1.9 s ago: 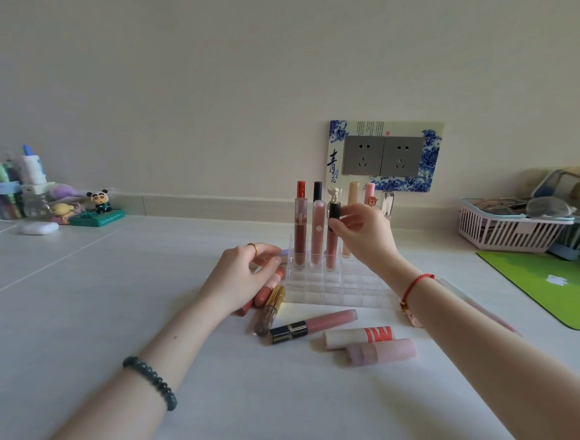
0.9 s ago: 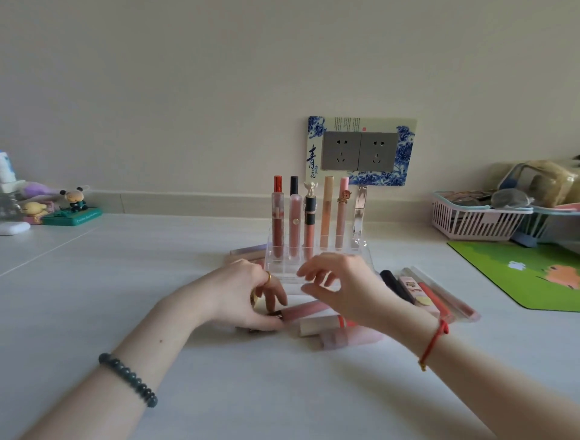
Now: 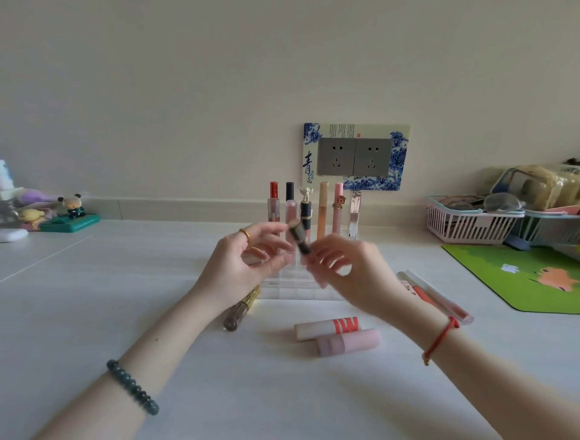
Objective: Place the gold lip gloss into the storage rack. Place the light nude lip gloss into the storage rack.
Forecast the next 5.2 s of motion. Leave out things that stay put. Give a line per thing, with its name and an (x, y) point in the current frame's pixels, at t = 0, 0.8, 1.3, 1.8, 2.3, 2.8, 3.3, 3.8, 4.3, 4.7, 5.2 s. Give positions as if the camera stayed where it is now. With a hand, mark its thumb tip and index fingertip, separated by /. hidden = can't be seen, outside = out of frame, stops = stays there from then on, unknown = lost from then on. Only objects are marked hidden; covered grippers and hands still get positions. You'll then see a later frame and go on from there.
pink lip gloss with black and gold cap: (308, 254) (323, 228) (321, 233) stops
light nude lip gloss: hidden (243, 260) (243, 260) (243, 260) (243, 260) (248, 256) (249, 256) (228, 216) (284, 195) (325, 195) (335, 214)
left hand: (294, 257)/(293, 232) (240, 247)/(244, 236) (232, 244)/(236, 235) (218, 238)/(221, 234) (237, 243)/(236, 233) (263, 258)/(254, 254) (258, 257)/(246, 258) (240, 220)/(228, 228) (288, 219)/(289, 217) (303, 219)/(304, 215) (252, 237)/(255, 233)
right hand: (309, 264)/(302, 255) (319, 231)/(321, 227) (318, 234)/(319, 233) (319, 237)/(322, 232) (355, 263)/(354, 259) (358, 267)/(356, 263) (358, 266)/(355, 265) (359, 263)/(353, 262) (303, 218)/(301, 203) (325, 199)/(321, 191) (339, 214)/(336, 206)

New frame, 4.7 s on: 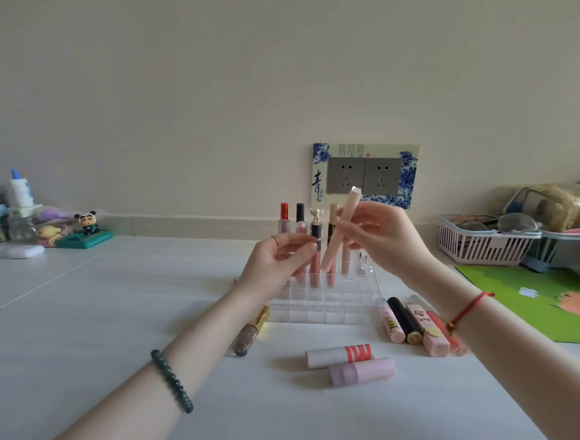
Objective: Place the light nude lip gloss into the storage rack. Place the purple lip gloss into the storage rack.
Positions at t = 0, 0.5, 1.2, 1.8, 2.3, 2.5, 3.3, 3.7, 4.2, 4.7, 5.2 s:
light nude lip gloss: (341, 229) (349, 242) (347, 255) stops
purple lip gloss: (257, 274) (257, 274) (257, 274) (257, 274) (264, 270) (264, 270) (300, 244) (346, 228) (366, 245) (364, 258) (364, 258)
left hand: (315, 244)/(316, 239) (263, 259)/(266, 255) (249, 258)/(252, 256) (243, 255)/(245, 254) (271, 270)/(263, 264) (268, 271)/(262, 272) (306, 242)/(309, 232) (305, 244)/(308, 235) (278, 290)/(270, 270) (281, 297)/(273, 275) (281, 297)/(273, 275)
right hand: (337, 224)/(333, 216) (350, 236)/(347, 228) (351, 252)/(349, 239) (358, 249)/(361, 237) (370, 262)/(372, 255) (373, 263)/(374, 257) (320, 243)/(323, 224) (350, 219)/(348, 209) (370, 234)/(369, 225) (366, 247)/(364, 240) (369, 250)/(368, 242)

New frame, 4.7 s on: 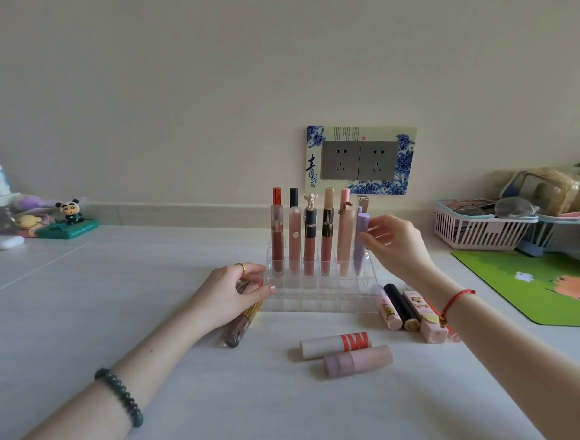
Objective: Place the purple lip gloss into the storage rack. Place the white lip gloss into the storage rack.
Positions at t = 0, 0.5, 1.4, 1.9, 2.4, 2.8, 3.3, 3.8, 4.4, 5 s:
slim white lip gloss with pink base: hidden hidden (450, 307) (451, 293) (325, 228) (279, 232) (274, 249) (273, 254) stops
left hand: (274, 286)/(266, 263) (275, 286)/(266, 263) (271, 286)/(267, 268) (266, 276)/(264, 261) (280, 239)/(285, 233) (281, 235)/(282, 233) (276, 252)/(276, 248) (276, 257)/(277, 253) (259, 249)/(259, 240) (233, 273)/(228, 271)
right hand: (362, 233)/(360, 226) (365, 236)/(364, 228) (432, 290)/(437, 278) (446, 287)/(441, 274) (320, 227)/(316, 216) (277, 226)/(276, 220) (272, 243)/(273, 235) (272, 249)/(272, 240) (281, 238)/(283, 226) (291, 270)/(285, 256)

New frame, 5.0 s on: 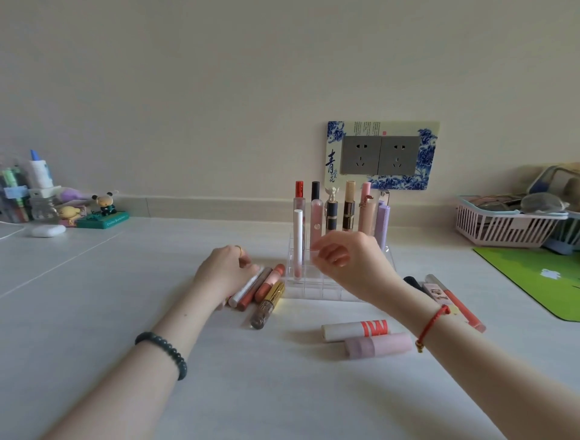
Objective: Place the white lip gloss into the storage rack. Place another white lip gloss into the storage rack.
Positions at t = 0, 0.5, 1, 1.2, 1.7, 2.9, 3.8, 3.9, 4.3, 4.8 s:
white lip gloss: (246, 287) (241, 294) (262, 237) (285, 230) (321, 218) (314, 251) stops
orange lip gloss with pale cap: (455, 302) (455, 302) (455, 302) (455, 302) (455, 302) (455, 302) (455, 302) (455, 302) (458, 304) (465, 264)
pale pink patterned lip gloss: (222, 302) (215, 294) (207, 284) stops
left hand: (257, 262)/(252, 260) (263, 264)/(248, 284) (263, 213)/(267, 220) (285, 206)/(291, 208) (311, 227)/(319, 216) (303, 260)/(310, 245) (285, 234)/(297, 232) (276, 232)/(287, 232) (276, 255)/(274, 249) (268, 255)/(269, 250)
right hand: (314, 259)/(307, 246) (314, 258)/(305, 248) (307, 253)/(302, 243) (293, 245)/(293, 229) (314, 225)/(314, 216) (307, 253)/(311, 243) (428, 246)/(430, 239) (438, 270)/(443, 266) (437, 283)/(441, 291) (453, 248)/(454, 253)

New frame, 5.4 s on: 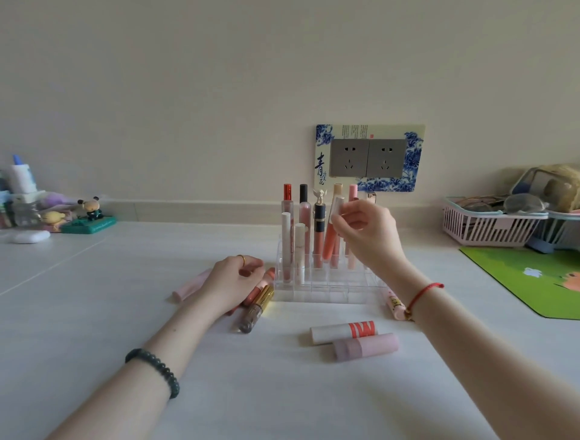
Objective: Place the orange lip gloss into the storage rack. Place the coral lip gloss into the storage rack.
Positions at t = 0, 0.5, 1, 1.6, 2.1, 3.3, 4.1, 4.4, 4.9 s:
orange lip gloss with pale cap: (333, 230) (321, 248) stops
rounded coral lip gloss with pink band: (259, 286) (259, 286) (259, 286) (259, 286) (259, 286) (259, 286) (257, 282) (258, 256) (312, 251)
left hand: (263, 264)/(262, 259) (264, 263)/(264, 259) (268, 264)/(265, 259) (262, 265)/(263, 260) (262, 265)/(264, 260) (248, 255)/(251, 249) (271, 261)/(255, 276) (263, 229)/(259, 239) (316, 229)/(316, 222)
right hand: (333, 215)/(336, 209) (322, 232)/(324, 226) (320, 238)/(322, 233) (296, 215)/(298, 207) (294, 220)/(291, 220) (312, 212)/(307, 210) (368, 265)/(358, 262) (365, 265)/(357, 262) (304, 251)/(304, 246)

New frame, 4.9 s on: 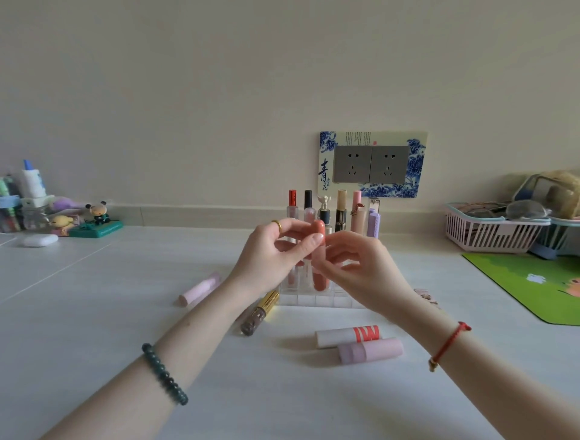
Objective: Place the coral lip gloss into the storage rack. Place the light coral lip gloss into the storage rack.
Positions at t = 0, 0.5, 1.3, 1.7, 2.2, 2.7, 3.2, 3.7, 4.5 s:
rounded coral lip gloss with pink band: (319, 256) (346, 243) (339, 261) (340, 262) (340, 255) stops
light coral lip gloss with silver cap: (246, 298) (246, 298) (246, 298) (246, 298) (246, 298) (246, 298) (248, 299) (250, 250) (360, 230)
left hand: (321, 234)/(321, 228) (265, 243)/(268, 246) (254, 256)/(258, 258) (254, 257)/(258, 259) (256, 261)/(260, 262) (256, 266)/(260, 268) (257, 284)/(253, 278) (252, 253)/(255, 248) (289, 257)/(293, 251)
right hand: (310, 256)/(309, 251) (342, 244)/(343, 237) (338, 257)/(340, 251) (339, 255)/(343, 250) (404, 247)/(402, 240) (398, 272)/(397, 264) (283, 286)/(278, 270) (280, 274)/(279, 259) (356, 228)/(355, 220)

